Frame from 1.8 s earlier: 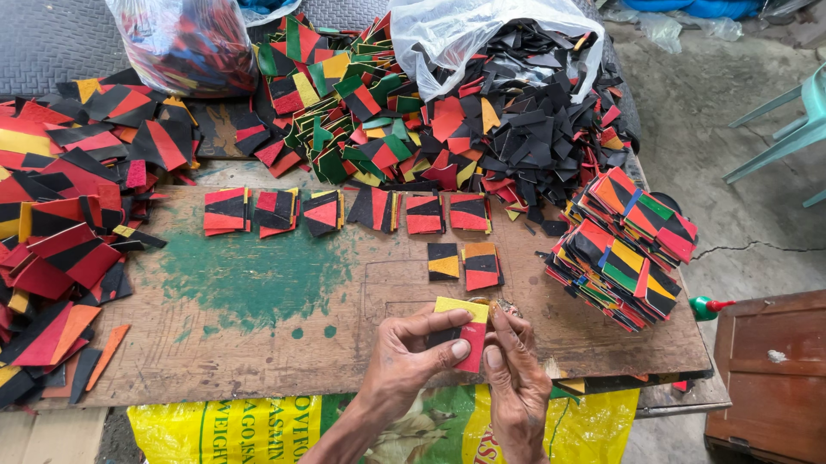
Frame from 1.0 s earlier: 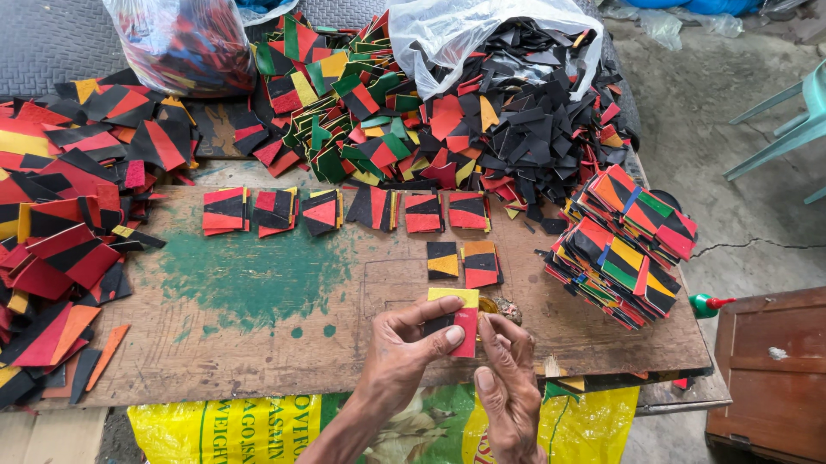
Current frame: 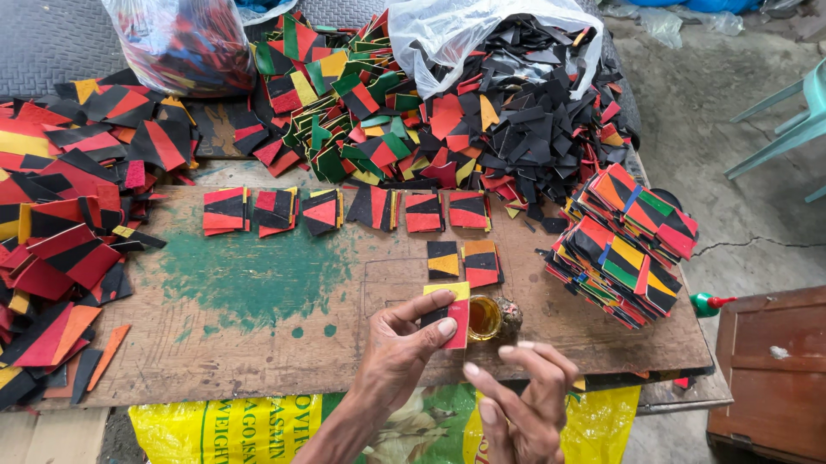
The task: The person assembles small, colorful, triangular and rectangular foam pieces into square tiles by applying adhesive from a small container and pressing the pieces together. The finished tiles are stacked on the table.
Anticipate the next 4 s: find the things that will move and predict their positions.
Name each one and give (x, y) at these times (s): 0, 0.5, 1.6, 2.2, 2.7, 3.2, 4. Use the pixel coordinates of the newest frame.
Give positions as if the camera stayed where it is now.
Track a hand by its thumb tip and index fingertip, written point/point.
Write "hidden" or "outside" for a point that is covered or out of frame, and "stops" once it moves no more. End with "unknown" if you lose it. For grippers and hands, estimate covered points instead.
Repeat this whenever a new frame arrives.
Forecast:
yellow, red and black foam tile: (448, 314) (432, 294) (437, 265) stops
narrow red foam strip: (643, 276) (643, 276) (643, 276) (643, 276) (679, 298) (445, 319) (444, 342)
left hand: (448, 326)/(453, 295) (428, 305)/(431, 282) (443, 271)/(441, 261) (435, 271)/(432, 244) (441, 284)/(436, 257) (444, 341)/(447, 323) (439, 351)/(442, 318)
right hand: (479, 395)/(475, 356) (554, 331)/(541, 294) (674, 306)/(704, 263) (649, 292)/(673, 254) (701, 314)/(751, 292) (522, 335)/(499, 317) (514, 331)/(495, 326)

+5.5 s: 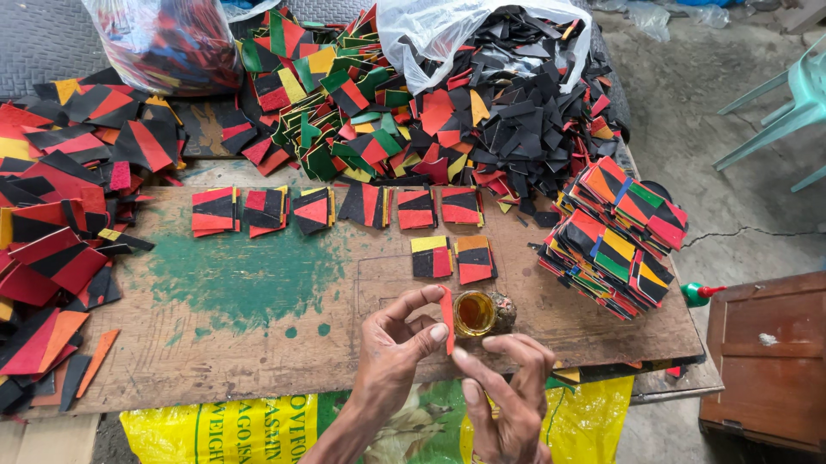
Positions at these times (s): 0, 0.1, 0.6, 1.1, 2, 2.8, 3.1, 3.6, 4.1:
narrow red foam strip: (448, 320) (448, 319) (457, 330) (458, 327) (413, 325) (439, 317) (459, 317) (465, 342) (463, 337)
left hand: (447, 330)/(443, 292) (446, 331)/(444, 293) (447, 342)/(453, 303) (453, 338)/(453, 301) (400, 326)/(385, 299) (417, 334)/(408, 313) (442, 336)/(429, 312) (458, 361)/(462, 333) (454, 357)/(462, 311)
right hand: (466, 382)/(463, 350) (468, 382)/(469, 341) (483, 361)/(475, 310) (475, 375)/(470, 323) (507, 340)/(469, 307) (514, 334)/(491, 328) (482, 324)/(500, 274) (478, 326)/(506, 272) (481, 344)/(478, 305)

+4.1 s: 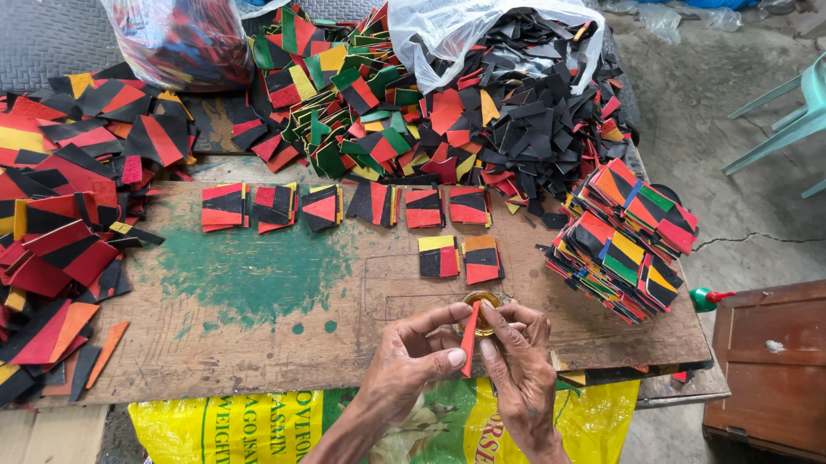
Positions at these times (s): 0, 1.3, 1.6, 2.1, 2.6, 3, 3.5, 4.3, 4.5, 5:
narrow red foam strip: (470, 338) (464, 327) (463, 326) (458, 322) (454, 324) (451, 255) stops
left hand: (460, 357)/(468, 311) (459, 348)/(461, 299) (457, 347)/(460, 298) (451, 343)/(454, 295) (444, 340)/(443, 292) (448, 264)/(438, 250) (450, 261)/(435, 255) (435, 248)/(436, 241) (430, 261)/(441, 245) (432, 246)/(434, 234)
right hand: (487, 344)/(485, 306) (491, 364)/(477, 340) (492, 369)/(477, 347) (493, 376)/(471, 355) (542, 312)/(528, 281) (524, 291)/(525, 246) (492, 255)/(476, 198) (488, 258)/(462, 207) (485, 255)/(460, 208) (636, 291)/(651, 257)

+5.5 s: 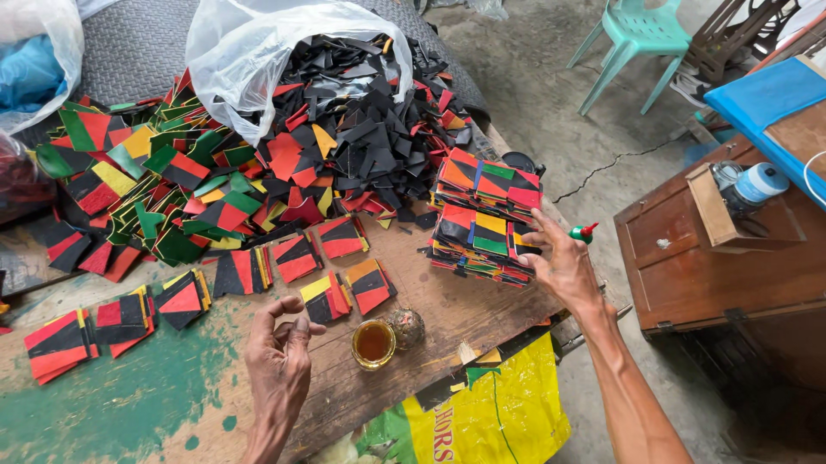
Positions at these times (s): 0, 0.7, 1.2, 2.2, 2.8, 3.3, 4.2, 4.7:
black foam tile with yellow wedge: (527, 241) (539, 237) (357, 340) (301, 381) (323, 377) (332, 379) (330, 374) (325, 368)
left hand: (302, 316)/(296, 302) (297, 328)/(284, 311) (367, 368)/(368, 333) (301, 388)/(302, 365) (321, 391)/(323, 356) (332, 391)/(334, 353) (328, 389)/(330, 350) (326, 382)/(325, 345)
right hand: (522, 260)/(535, 208) (561, 234)/(576, 208) (398, 350)/(420, 298) (410, 347)/(382, 348) (378, 365)/(357, 350) (361, 383)/(342, 353) (365, 385)/(336, 376) (400, 367)/(368, 364)

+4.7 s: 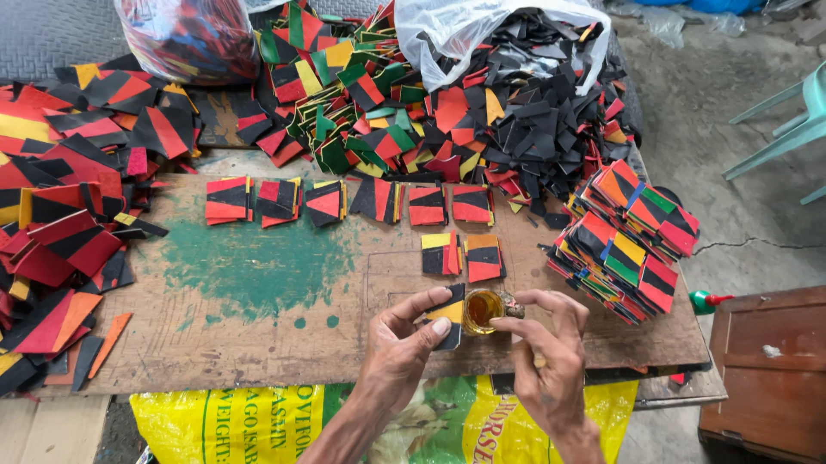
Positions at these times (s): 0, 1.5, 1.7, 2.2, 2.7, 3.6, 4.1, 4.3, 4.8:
black foam tile with yellow wedge: (445, 314) (448, 311) (446, 311) (450, 314) (445, 313) (443, 252) stops
left hand: (446, 327)/(447, 295) (448, 329)/(449, 289) (446, 329)/(447, 291) (451, 332)/(451, 293) (446, 327)/(447, 292) (441, 254)/(440, 231) (442, 255)/(440, 232) (445, 260)/(437, 237) (431, 264)/(435, 249)
right hand: (517, 345)/(493, 329) (490, 361)/(472, 325) (497, 367)/(477, 338) (492, 362)/(475, 333) (490, 375)/(467, 356) (538, 346)/(539, 308) (544, 346)/(548, 307) (554, 347)/(562, 308) (673, 266)/(703, 223)

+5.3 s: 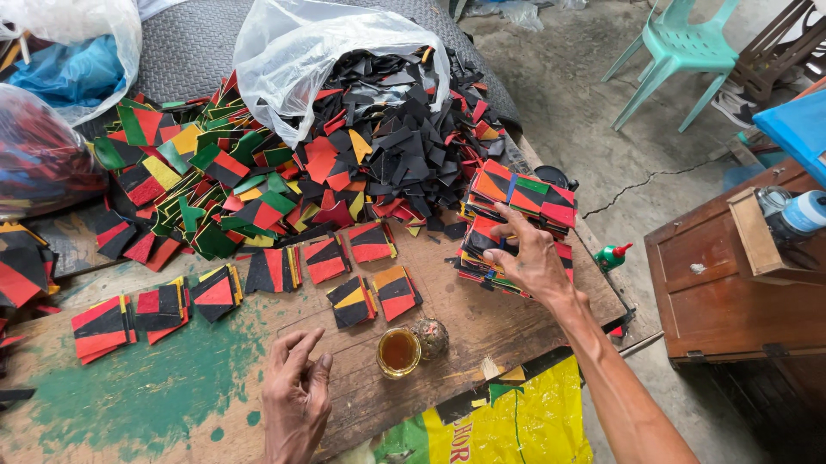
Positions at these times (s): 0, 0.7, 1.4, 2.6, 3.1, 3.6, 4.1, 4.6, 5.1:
half black, half red foam tile: (485, 233) (549, 241) (364, 382) (341, 395) (349, 398) (355, 397) (347, 384) (348, 381) (332, 385)
left hand: (327, 356)/(318, 328) (329, 360)/(313, 329) (358, 375)/(342, 342) (339, 397)/(344, 363) (350, 398)/(357, 360) (353, 399)/(360, 362) (354, 397)/(352, 350) (355, 393)/(348, 347) (341, 393)/(330, 348)
right hand: (484, 254)/(497, 199) (538, 229)/(552, 198) (421, 351)/(403, 321) (433, 361)/(406, 365) (385, 404)/(365, 352) (392, 399)/(368, 358) (388, 438)/(374, 370) (393, 438)/(378, 376) (379, 427)/(357, 381)

